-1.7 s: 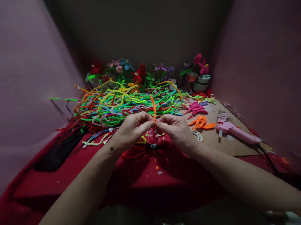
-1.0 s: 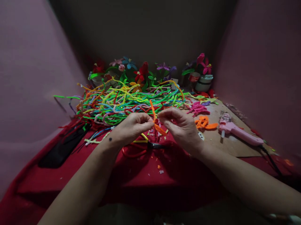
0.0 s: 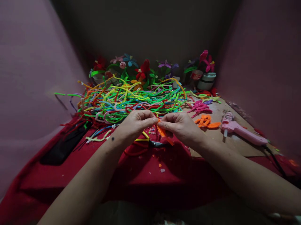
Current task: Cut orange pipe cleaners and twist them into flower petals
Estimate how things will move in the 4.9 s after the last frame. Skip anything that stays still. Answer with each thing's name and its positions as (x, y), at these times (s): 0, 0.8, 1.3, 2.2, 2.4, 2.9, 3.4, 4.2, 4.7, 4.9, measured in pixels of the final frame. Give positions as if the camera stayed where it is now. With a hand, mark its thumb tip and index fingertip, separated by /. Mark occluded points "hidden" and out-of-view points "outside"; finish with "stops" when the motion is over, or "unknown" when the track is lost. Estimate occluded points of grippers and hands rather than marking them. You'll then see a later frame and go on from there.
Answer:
orange pipe cleaner: (159, 126) (159, 124) (157, 123) (157, 127) (157, 127) (156, 128) (163, 122) stops
left hand: (160, 120)/(156, 125) (159, 114)/(155, 119) (159, 115)/(155, 121) (156, 115)/(155, 123) (155, 115)/(154, 122) (160, 116)/(156, 124) (164, 118)/(160, 124) (167, 129)/(160, 135) (164, 123)/(162, 126) (162, 125)/(162, 126)
right hand: (158, 123)/(162, 129) (155, 125)/(156, 133) (154, 129)/(156, 138) (154, 124)/(156, 131) (153, 125)/(157, 133) (153, 126)/(158, 136) (162, 116)/(161, 119) stops

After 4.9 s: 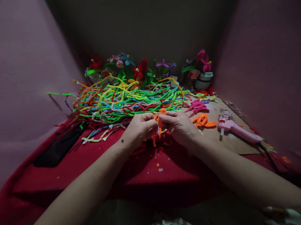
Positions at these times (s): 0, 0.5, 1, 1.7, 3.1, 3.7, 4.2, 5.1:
scissors with yellow and red handles: (148, 144) (148, 144) (148, 144) (146, 143) (134, 138) (130, 136) (124, 138) (124, 138)
left hand: (160, 124)/(160, 126) (162, 126)/(159, 127) (159, 119)/(157, 121) (136, 143)/(139, 144) (120, 145)/(123, 148) (123, 145)/(123, 144) (136, 133)/(136, 133) (150, 125)/(151, 126)
right hand: (160, 116)/(158, 118) (163, 111)/(166, 113) (160, 115)/(160, 118) (159, 117)/(161, 121) (158, 120)/(163, 124) (159, 121)/(163, 123) (160, 116)/(162, 118) (157, 120)/(157, 123)

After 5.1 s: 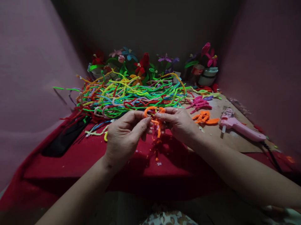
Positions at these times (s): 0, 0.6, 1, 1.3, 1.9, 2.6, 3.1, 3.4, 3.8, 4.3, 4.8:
orange pipe cleaner: (155, 116) (158, 119) (158, 119) (158, 119) (156, 118) (154, 121) (156, 123) (156, 126) (155, 122) (154, 124) (151, 120)
left hand: (149, 120)/(150, 120) (156, 128)/(157, 130) (155, 125)/(156, 123) (156, 128)/(157, 121) (154, 129)/(155, 116) (157, 132)/(157, 113) (150, 141)/(155, 141) (154, 137)/(155, 131) (154, 122)/(153, 129) (154, 124)/(152, 132) (149, 121)/(148, 124)
right hand: (157, 115)/(156, 118) (156, 118)/(157, 121) (155, 119)/(157, 121) (156, 119)/(156, 120) (156, 118)/(159, 119) (154, 119)/(155, 120) (157, 114)/(158, 117) (154, 117)/(157, 121) (154, 119)/(154, 121) (152, 120)/(154, 123) (150, 128)/(155, 130)

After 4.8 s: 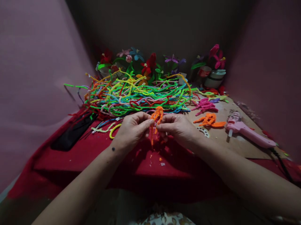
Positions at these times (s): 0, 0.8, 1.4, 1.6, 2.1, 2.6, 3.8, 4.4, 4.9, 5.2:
orange pipe cleaner: (157, 119) (157, 120) (160, 123) (162, 123) (162, 124) (161, 124) (158, 119) (156, 124) (156, 123) (159, 123)
left hand: (155, 120)/(153, 123) (162, 125)/(158, 124) (159, 125)/(159, 126) (161, 128)/(159, 128) (158, 133)/(156, 135) (162, 129)/(160, 132) (159, 126)/(155, 131) (159, 118)/(158, 122) (158, 115)/(157, 122) (159, 113)/(158, 116)
right hand: (156, 127)/(160, 130) (160, 122)/(160, 124) (160, 117)/(161, 122) (159, 118)/(161, 124) (161, 118)/(162, 121) (162, 115)/(162, 122) (158, 121)/(156, 125) (153, 128)/(158, 133) (154, 127)/(158, 134) (156, 123)/(160, 129)

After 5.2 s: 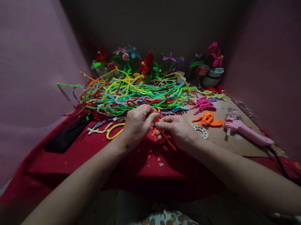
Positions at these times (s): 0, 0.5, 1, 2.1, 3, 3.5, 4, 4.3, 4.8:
orange pipe cleaner: (157, 123) (161, 116) (159, 116) (157, 117) (157, 116) (156, 117) (157, 117) (160, 117) (157, 118)
left hand: (157, 113)/(156, 116) (154, 121)/(154, 127) (159, 118)/(158, 122) (159, 121)/(157, 125) (159, 117)/(156, 116) (158, 118)/(156, 120) (160, 120)/(158, 121) stops
right hand: (154, 123)/(158, 128) (157, 118)/(160, 123) (159, 117)/(158, 117) (158, 117)/(158, 120) (158, 118)/(158, 117) (159, 118)/(159, 116) (160, 120)/(160, 119) (162, 122)/(161, 120) (161, 112)/(158, 116)

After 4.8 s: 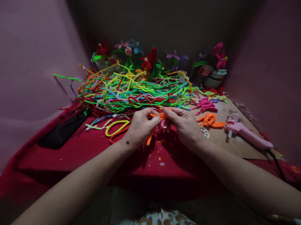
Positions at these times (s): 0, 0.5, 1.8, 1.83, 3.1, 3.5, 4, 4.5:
orange pipe cleaner: (160, 117) (160, 114) (166, 114) (166, 114) (166, 113) (169, 111) (165, 111) (186, 101)
left hand: (163, 119)/(161, 119) (163, 118)/(161, 116) (162, 121)/(159, 126) (161, 121)/(159, 125) (161, 121)/(159, 132) (166, 118)/(164, 125) (164, 117)/(162, 125) (184, 107)/(178, 113)
right hand: (166, 110)/(162, 114) (163, 116)/(161, 115) (163, 117)/(164, 119) (163, 118)/(164, 120) (160, 117)/(162, 120) (166, 113)/(166, 116) (175, 101)/(168, 110) (145, 183)/(166, 170)

